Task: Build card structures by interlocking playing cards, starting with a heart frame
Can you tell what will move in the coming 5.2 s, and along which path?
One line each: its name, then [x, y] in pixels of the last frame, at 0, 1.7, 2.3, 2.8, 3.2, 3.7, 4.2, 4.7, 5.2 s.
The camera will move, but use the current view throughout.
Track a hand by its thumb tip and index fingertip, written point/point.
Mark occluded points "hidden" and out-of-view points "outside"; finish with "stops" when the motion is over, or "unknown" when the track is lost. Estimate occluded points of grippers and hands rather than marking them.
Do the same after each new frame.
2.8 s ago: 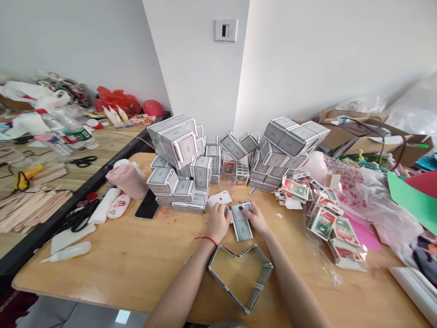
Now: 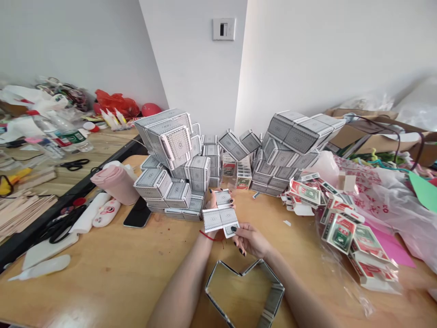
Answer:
interlocked gray playing card piece: [222, 217] [227, 214] [239, 203] [241, 205] stops
right hand: [234, 230]/[235, 237] [236, 230]/[240, 236] [254, 210]/[247, 223] [249, 211]/[250, 214] [248, 212]/[251, 216] [247, 213]/[252, 217] [246, 214]/[251, 217] [247, 213]/[250, 216] [255, 208]/[248, 207]

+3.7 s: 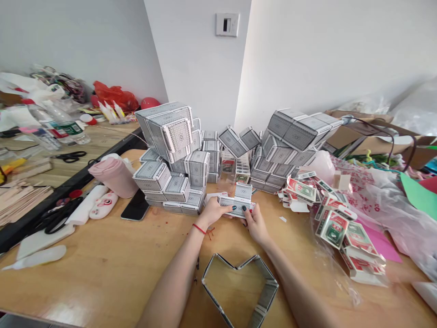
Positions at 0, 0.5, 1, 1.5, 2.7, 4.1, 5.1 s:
interlocked gray playing card piece: [238, 202] [238, 203] [237, 203] [239, 203] [242, 203] [247, 197] [249, 196]
red ace playing card: [216, 196] [216, 196] [216, 196] [216, 196] [216, 196] [224, 199] [228, 200]
left hand: [237, 208]/[234, 198] [237, 209]/[235, 200] [237, 208]/[234, 200] [234, 208]/[232, 203] [241, 209]/[238, 206] [226, 205]/[227, 195] [233, 206]/[229, 194]
right hand: [244, 208]/[249, 213] [243, 209]/[248, 212] [244, 208]/[247, 212] [252, 204]/[245, 202] [251, 206]/[246, 215] [261, 201]/[258, 214] [260, 200]/[259, 200]

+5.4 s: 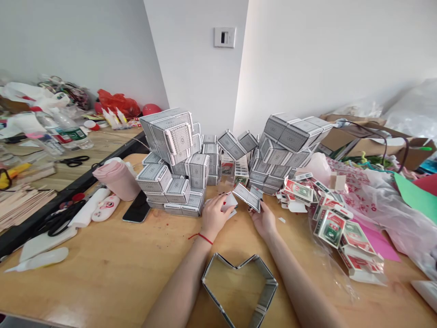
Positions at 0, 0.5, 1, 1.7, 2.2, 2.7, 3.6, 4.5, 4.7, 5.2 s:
red ace playing card: [229, 200] [227, 200] [235, 216] stops
left hand: [234, 208]/[230, 197] [227, 204]/[225, 196] [237, 211]/[238, 215] [234, 212]/[236, 217] [232, 211]/[233, 214] [230, 209]/[232, 215] [237, 213]/[239, 216] [242, 216]/[242, 216] [240, 216]/[241, 216] [238, 215]/[240, 215]

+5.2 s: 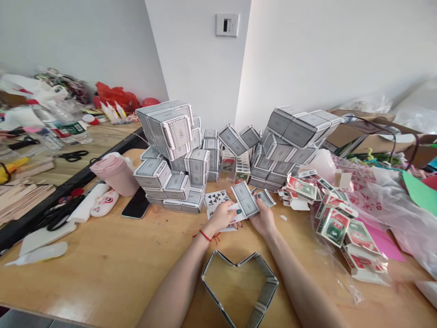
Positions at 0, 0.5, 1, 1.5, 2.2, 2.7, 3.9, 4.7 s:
left hand: [239, 212]/[241, 212] [242, 214]/[241, 211] [240, 218]/[241, 217] [241, 217]/[243, 217] [240, 217]/[242, 217] [240, 217]/[242, 217] [228, 208]/[237, 199] [234, 202]/[231, 205]
right hand: [257, 198]/[256, 196] [272, 196]/[269, 190] [274, 199]/[275, 199] [273, 200]/[274, 200] [276, 200]/[276, 200] [276, 201]/[277, 199] [258, 200]/[259, 189] [250, 206]/[249, 196]

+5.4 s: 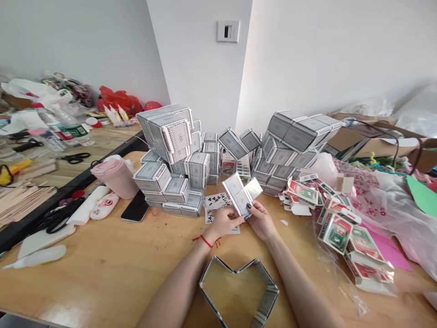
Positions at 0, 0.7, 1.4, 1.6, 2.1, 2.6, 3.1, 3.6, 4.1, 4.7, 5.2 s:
interlocked gray playing card piece: [240, 194] [231, 203] [229, 209] [229, 209] [227, 207] [229, 207] [234, 205] [236, 211] stops
left hand: [244, 216]/[241, 220] [222, 199]/[221, 198] [215, 189]/[222, 195] [216, 190]/[222, 195] [212, 189]/[218, 193] [210, 190]/[222, 190] [217, 193]/[225, 187] [229, 204]/[222, 189] [234, 209]/[227, 194] stops
right hand: [250, 207]/[250, 205] [243, 212]/[241, 209] [232, 220]/[236, 225] [232, 220]/[236, 226] [233, 217]/[235, 222] [235, 215]/[235, 222] [251, 214]/[246, 199] [246, 207]/[248, 196] [244, 208]/[251, 203] stops

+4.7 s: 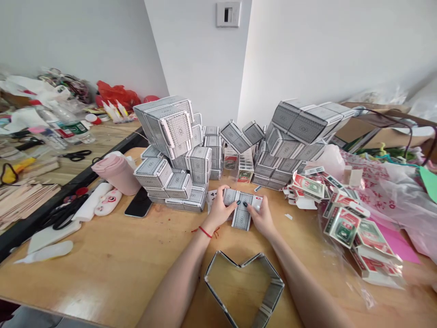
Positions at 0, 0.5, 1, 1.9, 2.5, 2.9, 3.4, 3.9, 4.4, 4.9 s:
interlocked gray playing card piece: [242, 207] [242, 207] [234, 205] [226, 210] [227, 212] [227, 212] [230, 208] [230, 209] [232, 210] [234, 210]
right hand: [247, 204]/[253, 200] [247, 205]/[253, 200] [250, 202]/[250, 206] [239, 209]/[243, 218] [239, 212]/[243, 218] [239, 211]/[243, 219] [248, 210]/[246, 212] [244, 210]/[245, 215] [243, 208]/[249, 217] [249, 205]/[253, 215]

